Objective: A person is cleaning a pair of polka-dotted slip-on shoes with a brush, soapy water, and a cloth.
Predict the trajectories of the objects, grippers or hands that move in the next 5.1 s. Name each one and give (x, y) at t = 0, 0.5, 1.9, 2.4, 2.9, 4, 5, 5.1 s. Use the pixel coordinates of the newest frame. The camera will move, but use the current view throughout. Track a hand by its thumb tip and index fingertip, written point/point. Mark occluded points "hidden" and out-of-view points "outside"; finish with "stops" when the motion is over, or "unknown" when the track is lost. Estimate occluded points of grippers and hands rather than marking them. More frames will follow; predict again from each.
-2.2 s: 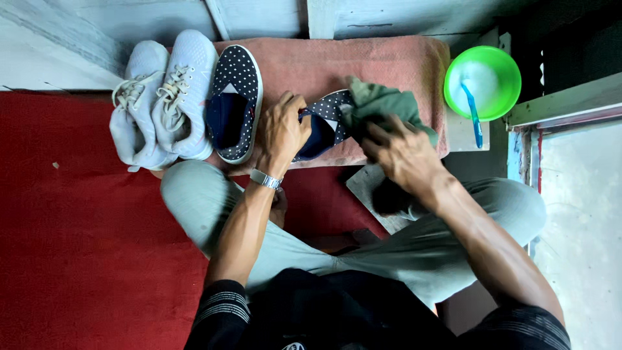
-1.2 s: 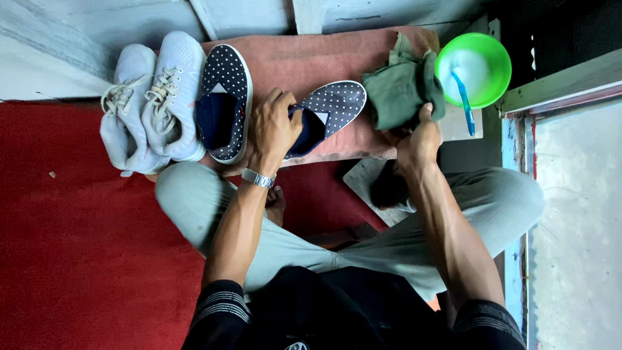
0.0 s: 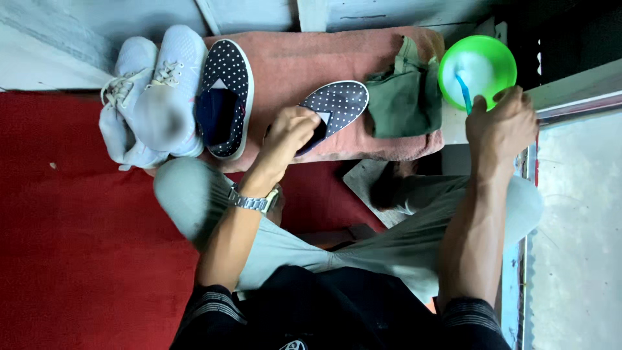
navy polka-dot slip-on shoe: (327, 114) (327, 109) (328, 107) (321, 104) stops
blue toothbrush: (466, 95) (471, 94) (478, 85) (364, 106) (360, 111) (361, 106) (364, 97) (348, 117)
left hand: (315, 118)/(313, 116) (311, 114)/(312, 104) (300, 107)/(308, 106) (294, 105)/(301, 103) (284, 99)/(296, 99) (263, 98)/(290, 106) (256, 86)/(290, 100) (255, 86)/(289, 100)
right hand: (478, 99)/(500, 98) (475, 112)/(480, 112) (491, 111)/(487, 109) (396, 121)/(389, 118) (382, 127)/(384, 122) (389, 120)/(381, 111) (387, 113)/(382, 106) (374, 125)/(365, 120)

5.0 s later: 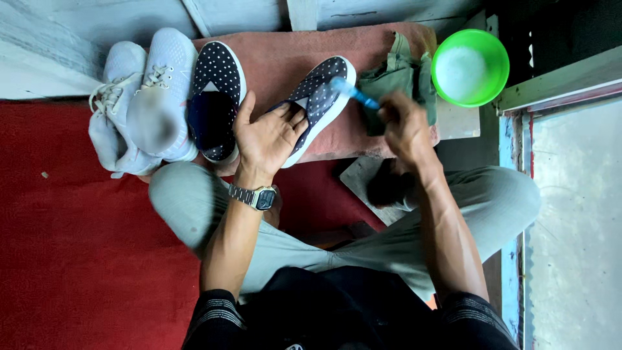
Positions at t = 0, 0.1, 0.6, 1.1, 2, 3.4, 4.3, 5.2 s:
blue toothbrush: (359, 96) (343, 117) (354, 110) (368, 94) (366, 104) (349, 99) (357, 88) (346, 93)
left hand: (249, 88)/(284, 101) (247, 88)/(283, 101) (250, 84)/(284, 100) (256, 92)/(298, 91) (268, 91)/(294, 108) (255, 93)/(287, 102) (251, 97)/(283, 103) (232, 93)/(280, 99)
right hand: (381, 111)/(377, 104) (370, 123)/(360, 119) (384, 104)/(374, 105) (399, 82)/(391, 80) (392, 86)/(392, 93) (377, 101)/(372, 105) (389, 98)/(383, 97) (373, 102)/(371, 100)

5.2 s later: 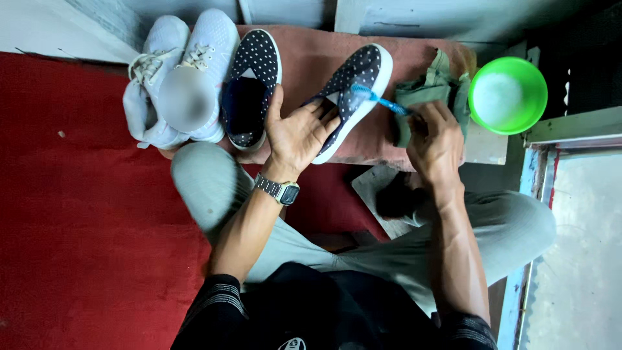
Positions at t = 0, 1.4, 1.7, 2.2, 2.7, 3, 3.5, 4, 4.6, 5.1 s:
navy polka-dot slip-on shoe: (346, 98) (326, 93) (334, 98) (343, 102) stops
blue toothbrush: (384, 102) (346, 102) (361, 102) (380, 93) (365, 107) (367, 102) (362, 107) (371, 93) (367, 98) (381, 88)
left hand: (275, 83)/(320, 97) (270, 63)/(319, 74) (275, 64)/(329, 79) (298, 67)/(335, 86) (296, 70)/(326, 86) (297, 70)/(325, 87) (299, 71)/(328, 86) stops
right hand: (409, 114)/(408, 113) (369, 117)/(365, 116) (383, 119)/(382, 114) (409, 114)/(405, 108) (393, 122)/(390, 118) (393, 115)/(389, 111) (391, 120)/(384, 112) (396, 110)/(393, 106) (393, 113)/(389, 104) (412, 105)/(409, 106)

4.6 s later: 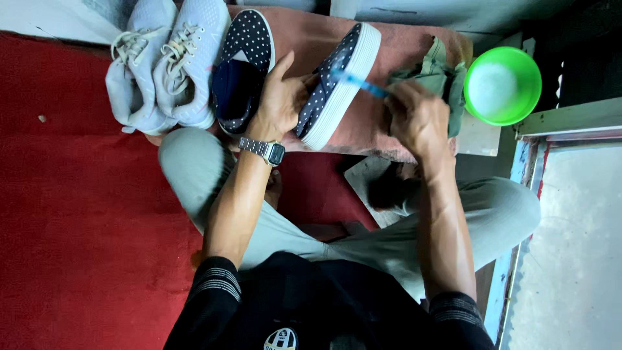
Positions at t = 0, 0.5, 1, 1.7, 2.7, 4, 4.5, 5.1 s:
navy polka-dot slip-on shoe: (336, 86) (339, 86) (341, 85) (354, 84) (350, 79) (345, 79) (338, 63) (330, 56)
blue toothbrush: (363, 85) (379, 73) (367, 98) (380, 87) (379, 84) (356, 89) (359, 82) (350, 95)
left hand: (293, 53)/(326, 68) (294, 52)/(328, 71) (297, 52)/(335, 69) (307, 66)/(337, 70) (287, 56)/(327, 71) (265, 60)/(312, 70) (260, 76)/(308, 68) (257, 83)/(299, 71)
right hand: (390, 100)/(386, 91) (410, 93)/(407, 93) (399, 113)/(393, 106) (411, 125)/(406, 95) (402, 105)/(398, 97) (372, 111)/(373, 107) (365, 113)/(366, 109) (354, 118)/(353, 119)

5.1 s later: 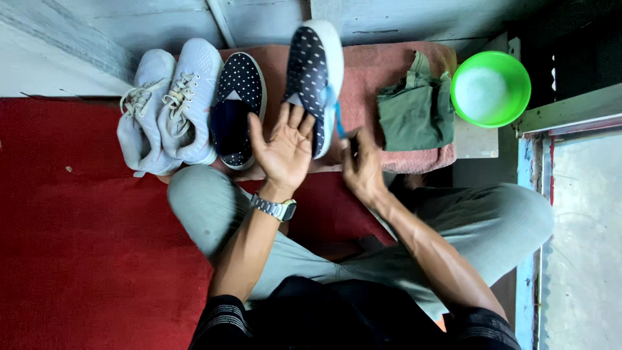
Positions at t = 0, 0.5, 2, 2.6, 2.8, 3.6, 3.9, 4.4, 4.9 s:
navy polka-dot slip-on shoe: (313, 86) (303, 81) (326, 92) (323, 90) (324, 89) (318, 87) (320, 88) (317, 87) (330, 99)
blue toothbrush: (338, 118) (329, 132) (340, 114) (459, 64) (498, 90) (487, 102) (474, 108) (476, 82) (368, 102)
left hand: (248, 119)/(286, 103) (242, 117)/(280, 96) (279, 122)/(313, 95) (270, 121)/(310, 97) (272, 120)/(307, 100) (261, 118)/(304, 95) (263, 118)/(306, 97) (260, 116)/(305, 91) (271, 120)/(317, 99)
right hand: (345, 139)/(344, 139) (336, 156)/(337, 155) (360, 138)/(360, 134) (470, 98)/(464, 97) (496, 119)/(495, 120) (502, 126)/(494, 122) (493, 134)/(482, 128) (495, 107)/(480, 108) (390, 122)/(389, 115)

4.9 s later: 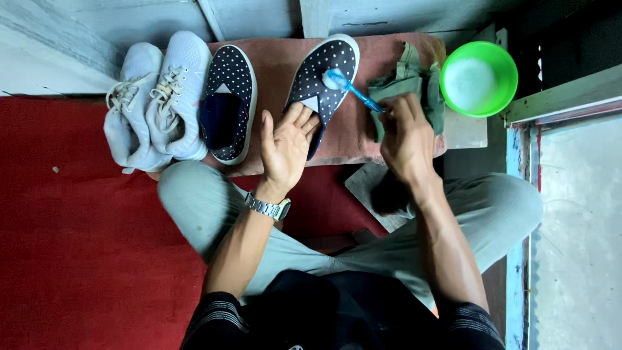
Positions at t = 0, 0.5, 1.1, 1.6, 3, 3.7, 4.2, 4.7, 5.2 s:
blue toothbrush: (358, 93) (355, 97) (374, 93) (369, 94) (377, 82) (354, 98) (366, 87) (371, 81) (358, 92)
left hand: (261, 113)/(307, 92) (272, 114)/(309, 93) (317, 131)/(331, 99) (330, 136)/(326, 106) (331, 130)/(320, 103) (273, 117)/(305, 88) (263, 112)/(306, 85) (258, 111)/(306, 86) (277, 121)/(309, 93)
right hand: (380, 113)/(379, 106) (378, 114)/(375, 114) (405, 100)/(398, 99) (401, 100)/(394, 105) (408, 99)/(401, 95) (379, 108)/(376, 106) (390, 102)/(388, 101) (401, 93)/(391, 94) (387, 106)/(384, 111)

